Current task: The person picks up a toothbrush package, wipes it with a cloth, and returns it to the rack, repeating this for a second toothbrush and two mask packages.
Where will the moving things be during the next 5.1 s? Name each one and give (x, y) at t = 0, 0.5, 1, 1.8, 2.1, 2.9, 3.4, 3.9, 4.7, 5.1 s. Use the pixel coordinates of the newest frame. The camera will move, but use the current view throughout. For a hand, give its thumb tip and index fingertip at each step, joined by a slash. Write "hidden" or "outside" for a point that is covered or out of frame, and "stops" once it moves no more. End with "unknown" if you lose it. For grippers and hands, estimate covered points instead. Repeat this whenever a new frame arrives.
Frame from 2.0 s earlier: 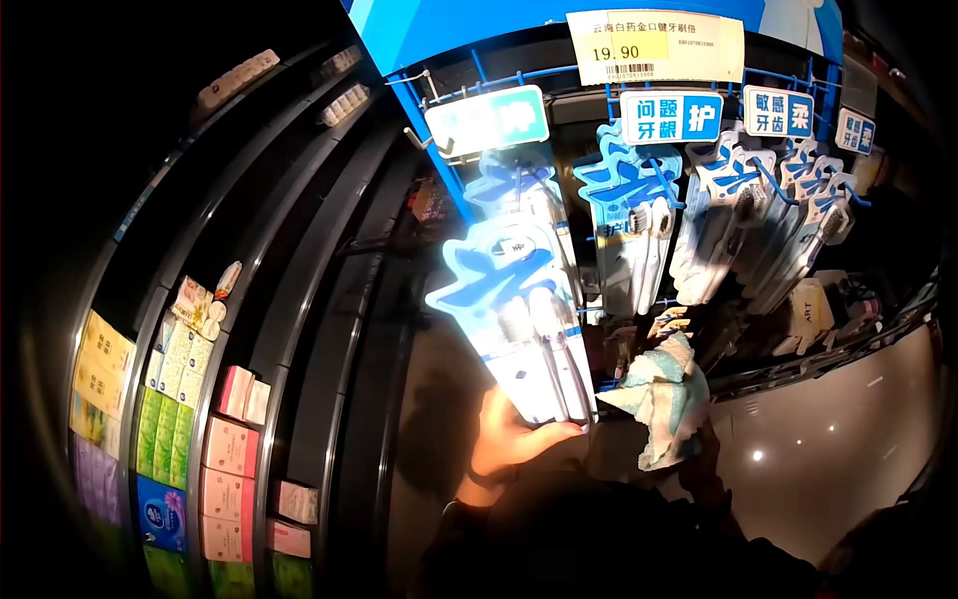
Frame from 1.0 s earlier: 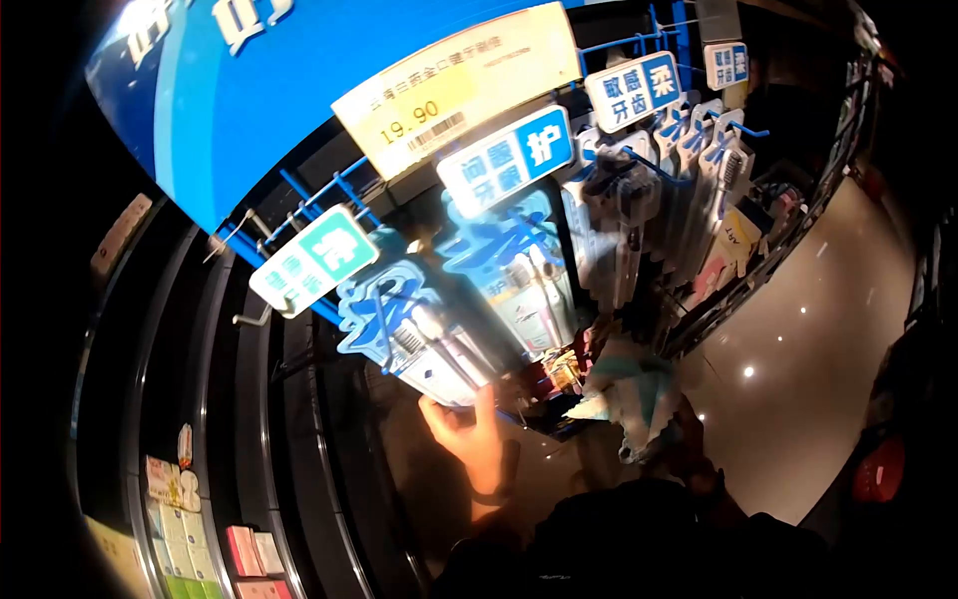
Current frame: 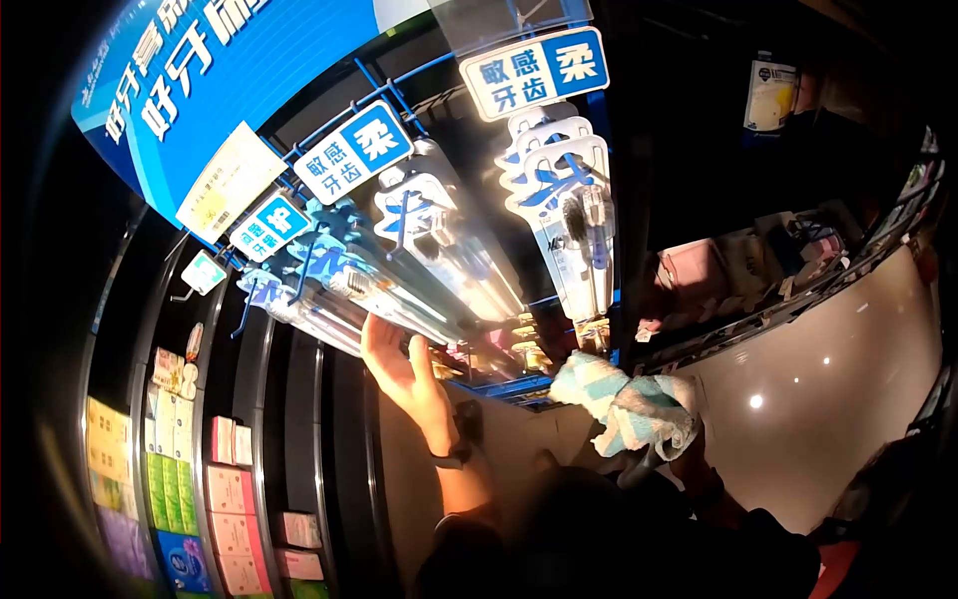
teal and white striped cloth: (629, 404) (680, 402) (600, 424) (557, 444) (573, 443) (571, 453) (573, 442) (588, 441) (632, 432) (672, 413)
teal-blue toothbrush twin pack: (377, 289) (377, 322) (525, 384) (508, 399) (489, 393) (483, 395) (372, 367) (385, 315) (359, 310) (369, 296)
left hand: (418, 334)/(374, 314) (452, 366)/(395, 328) (553, 445)/(522, 412) (525, 452)/(516, 418) (529, 462)/(506, 414) (523, 450)/(499, 405) (430, 417)/(396, 366) (434, 362)/(402, 329) (436, 343)/(352, 375) (512, 389)/(506, 367)
right hand: (651, 414)/(638, 392) (693, 411)/(684, 385) (576, 446)/(574, 420) (553, 470)/(545, 460) (556, 456)/(554, 439) (554, 454)/(554, 438) (619, 415)/(601, 448) (651, 436)/(637, 449) (620, 414)/(664, 410) (662, 402)/(708, 372)

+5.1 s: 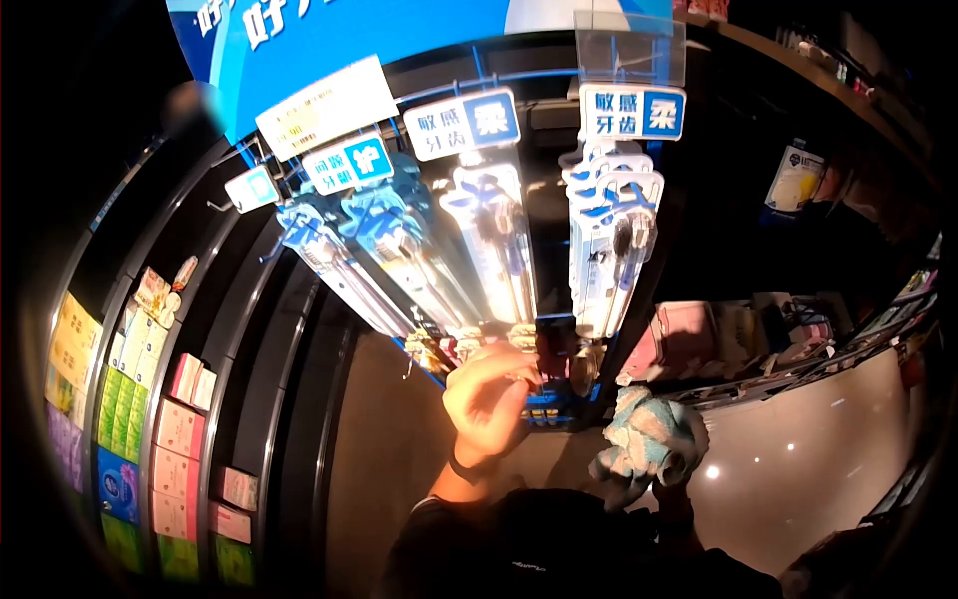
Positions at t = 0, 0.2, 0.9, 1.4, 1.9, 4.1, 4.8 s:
teal and white striped cloth: (654, 440) (652, 443) (624, 437) (612, 431) (615, 427) (647, 450) (652, 440)
white toothbrush twin pack: (491, 243) (491, 243) hidden hidden hidden (617, 416) (682, 385)
left hand: (523, 380)/(525, 357) (554, 493)/(543, 495) (531, 485)/(460, 489) (498, 478)/(416, 474) (497, 480)/(410, 472) (592, 459)/(592, 436) (625, 467)/(630, 435)
right hand: (646, 429)/(694, 407) (650, 443)/(693, 413) (608, 473)/(643, 436) (591, 482)/(624, 444) (578, 490)/(610, 452) (654, 412)/(687, 418) (643, 447)/(654, 434)

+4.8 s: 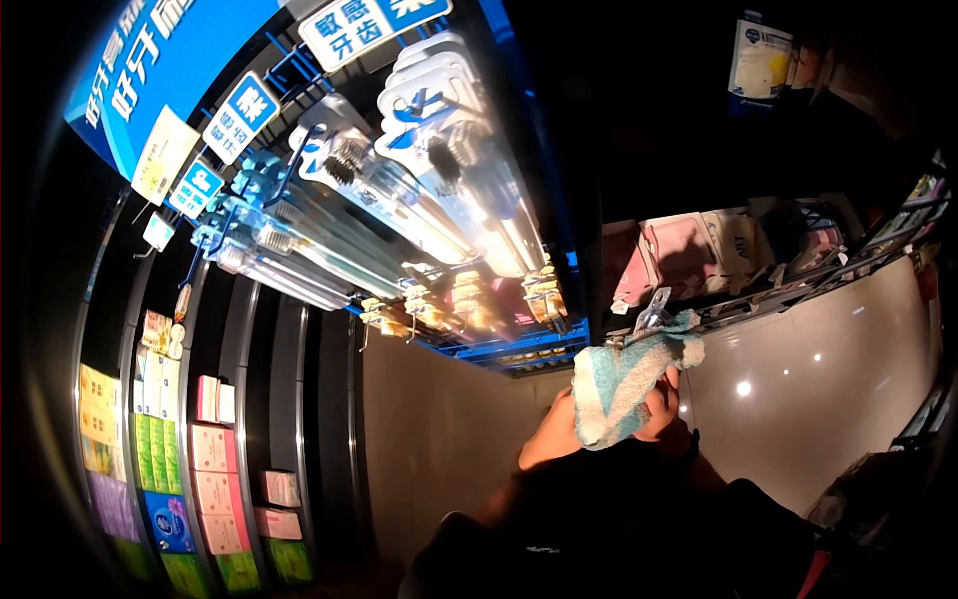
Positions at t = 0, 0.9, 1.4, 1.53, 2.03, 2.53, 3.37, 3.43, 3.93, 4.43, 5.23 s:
teal and white striped cloth: (624, 385) (609, 387) (574, 387) (570, 360) (493, 369) (450, 419) (573, 403) (581, 404) (599, 404) (619, 400) (640, 392)
white toothbrush twin pack: (651, 317) (560, 364) (531, 360) (508, 359) (448, 360) (403, 345) (346, 274) (349, 265) (376, 205) stops
white toothbrush twin pack with black marking: (464, 180) (464, 180) (464, 180) (464, 180) (464, 180) (464, 180) (464, 180) (464, 180) (464, 180) (464, 180) (487, 255)
left hand: (606, 414)/(606, 378) (565, 412)/(552, 371) (536, 404)/(527, 365) (518, 401)/(514, 371) (461, 404)/(454, 373) (434, 400)/(428, 373) (404, 356)/(394, 314) (410, 347)/(396, 306) (417, 271)/(397, 258) (484, 305)/(427, 279) (541, 324)/(501, 282)
right hand: (617, 393)/(624, 379) (578, 400)/(585, 379) (564, 396)/(568, 359) (542, 373)/(546, 343) (468, 395)/(470, 368) (450, 427)/(446, 405) (563, 425)/(570, 380) (569, 432)/(583, 381) (589, 421)/(607, 378) (609, 421)/(628, 376) (632, 410)/(647, 372)

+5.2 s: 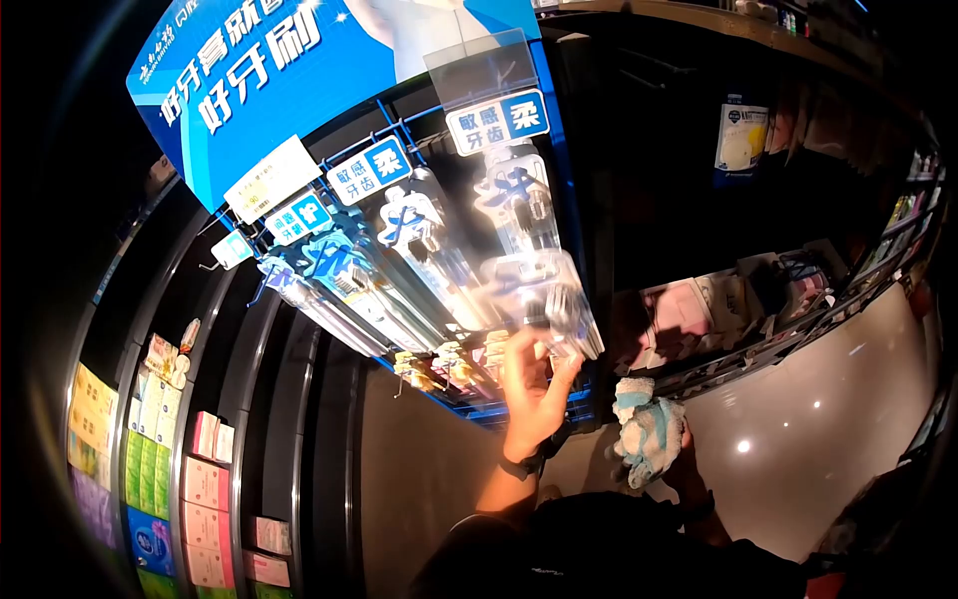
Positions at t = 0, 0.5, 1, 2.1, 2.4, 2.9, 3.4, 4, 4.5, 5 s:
teal and white striped cloth: (648, 433) (656, 437) (587, 439) (584, 430) (613, 397) (613, 387) (625, 391) (565, 416) (581, 423) (620, 418)
white toothbrush twin pack with black marking: (546, 302) (641, 387) (587, 377) (584, 357) (583, 355) (580, 354) (555, 369) (537, 357) (553, 367) (571, 376)
left hand: (575, 362)/(544, 329) (614, 449)/(613, 419) (580, 448)/(578, 418) (582, 428)/(579, 403) (583, 436)/(580, 401) (585, 429)/(581, 399) (578, 434)/(565, 411) (562, 426)/(551, 407) (562, 433)/(558, 420) (580, 441)/(577, 429)
right hand: (642, 449)/(653, 416) (647, 432)/(661, 401) (599, 452)/(600, 427) (595, 455)/(593, 433) (610, 420)/(620, 390) (603, 402)/(622, 363) (615, 390)/(624, 360) (583, 428)/(578, 410) (576, 433)/(590, 409) (595, 443)/(600, 421)

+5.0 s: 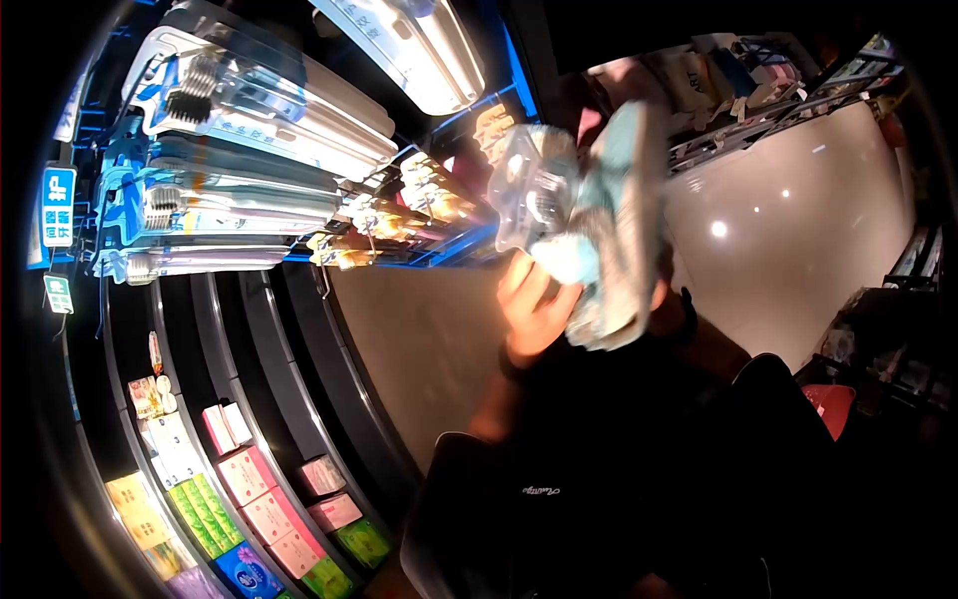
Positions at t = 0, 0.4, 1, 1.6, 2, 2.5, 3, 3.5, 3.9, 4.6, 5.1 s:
teal and white striped cloth: (617, 232) (612, 251) (627, 255) (664, 245) (704, 237) (716, 234) (702, 228) (657, 238) (600, 215) (500, 290) (517, 294)
white toothbrush twin pack with black marking: (534, 192) (487, 210) outside outside outside stops
yellow toothbrush pack: hidden hidden (512, 159) (512, 159) (512, 159) (526, 170) (540, 175) (592, 224) (556, 265) (458, 278) (467, 294)
left hand: (571, 272)/(563, 259) (533, 259)/(500, 229) (519, 190)/(436, 123) (461, 123)/(417, 119) (515, 193)/(476, 188) (564, 196)/(526, 181) (590, 199)/(559, 178) (611, 262)/(596, 236) (583, 308)/(569, 274) (513, 339)/(499, 314) (500, 325)/(490, 303)
right hand: (592, 273)/(591, 242) (618, 262)/(616, 220) (647, 249)/(644, 216) (675, 248)/(678, 210) (710, 242)/(713, 205) (728, 231)/(725, 198) (716, 228)/(709, 192) (686, 228)/(657, 192) (597, 265)/(598, 205) (516, 309)/(499, 298) (534, 289)/(521, 261)

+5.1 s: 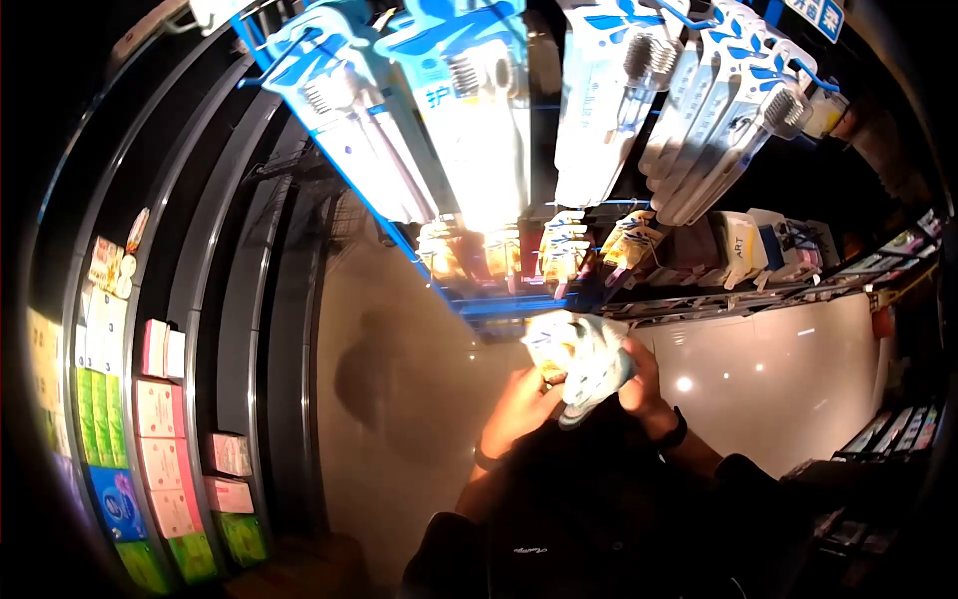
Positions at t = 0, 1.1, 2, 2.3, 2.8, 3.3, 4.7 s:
teal and white striped cloth: (594, 364) (688, 358) (710, 333) (710, 331) (711, 334) (708, 334) (698, 340)
yellow toothbrush pack: (551, 347) (627, 269) (618, 265) (618, 265) hidden hidden hidden
yellow toothbrush pack with purple brush: hidden hidden hidden hidden (630, 276) (641, 296) (644, 305)
left hand: (569, 385)/(567, 363) (630, 302)/(615, 287) (634, 283)/(611, 264) (633, 285)/(610, 270) (649, 292)/(643, 286) (657, 316)/(647, 302) (652, 333)/(638, 316)
right hand: (612, 364)/(610, 338) (714, 368)/(718, 342) (733, 342)/(737, 320) (735, 338)/(738, 318) (738, 336)/(737, 316) (735, 337)/(736, 316) (719, 344)/(717, 322)

